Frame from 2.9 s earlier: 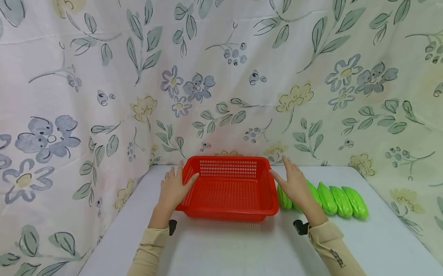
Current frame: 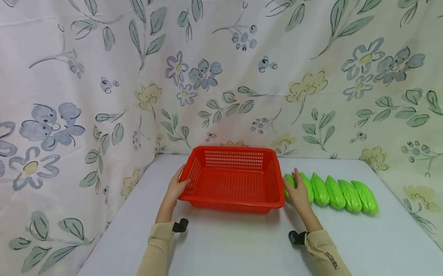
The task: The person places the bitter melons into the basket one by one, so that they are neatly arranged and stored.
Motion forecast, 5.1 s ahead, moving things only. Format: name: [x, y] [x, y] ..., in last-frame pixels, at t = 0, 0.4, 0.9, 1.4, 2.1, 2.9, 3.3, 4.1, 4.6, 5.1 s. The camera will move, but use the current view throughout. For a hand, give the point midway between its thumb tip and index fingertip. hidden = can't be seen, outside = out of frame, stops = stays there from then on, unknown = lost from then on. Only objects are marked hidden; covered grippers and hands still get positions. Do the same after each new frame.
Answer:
green bitter melon: [289, 187] [289, 187] [289, 187] [290, 184] [288, 183] [291, 177] [293, 173] [293, 164] [288, 159] [283, 154]
right hand: [291, 174] [290, 178] [290, 180] [290, 181] [290, 181] [293, 174] [295, 171] [297, 161] unknown

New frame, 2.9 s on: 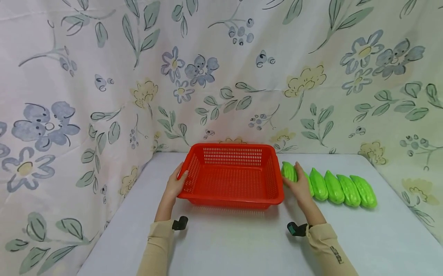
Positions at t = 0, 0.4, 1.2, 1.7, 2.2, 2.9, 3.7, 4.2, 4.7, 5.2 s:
green bitter melon: [289, 173] [291, 170] [292, 160] [287, 156] [282, 151] [270, 147] [253, 145] [241, 145] [231, 146] [217, 147]
right hand: [291, 170] [294, 167] [295, 158] unknown

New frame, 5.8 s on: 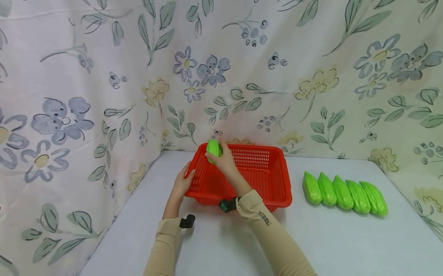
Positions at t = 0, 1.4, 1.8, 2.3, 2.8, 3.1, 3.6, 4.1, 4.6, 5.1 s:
green bitter melon: [214, 150] [203, 162] [205, 165] [208, 168] [204, 173] [204, 177] [206, 182] stops
right hand: [212, 145] [200, 156] [201, 161] [202, 166] [200, 169] [200, 171] [198, 171] [200, 168] [205, 161] [205, 154]

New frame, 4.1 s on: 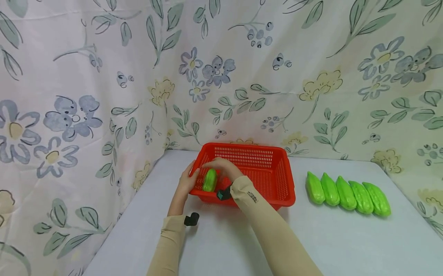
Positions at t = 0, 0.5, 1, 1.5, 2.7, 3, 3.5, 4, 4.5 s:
right hand: [205, 167] [209, 160] [209, 153] [212, 151] [242, 139] [254, 137] [270, 138] [283, 143] unknown

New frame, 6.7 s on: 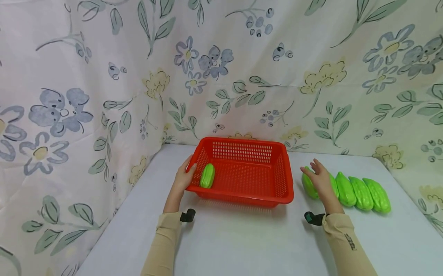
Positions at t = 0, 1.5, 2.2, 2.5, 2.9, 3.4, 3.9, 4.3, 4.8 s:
green bitter melon: [310, 185] [307, 183] [308, 181] [308, 178] [307, 174] [306, 169] [303, 160] [296, 154] [289, 149]
right hand: [310, 162] [310, 172] [311, 169] [311, 167] [312, 162] [311, 156] [307, 146] [301, 140] [292, 135]

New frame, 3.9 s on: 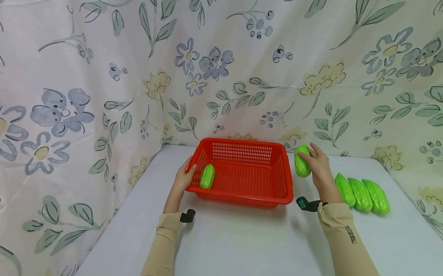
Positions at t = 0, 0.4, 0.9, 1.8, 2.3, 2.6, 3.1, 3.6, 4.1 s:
green bitter melon: [302, 160] [296, 155] [288, 150] [264, 146] [251, 147] [246, 149] [237, 150] [229, 152] [222, 158]
right hand: [307, 147] [300, 141] [292, 136] [266, 132] [253, 134] [247, 136] [237, 137] [228, 140] [220, 146]

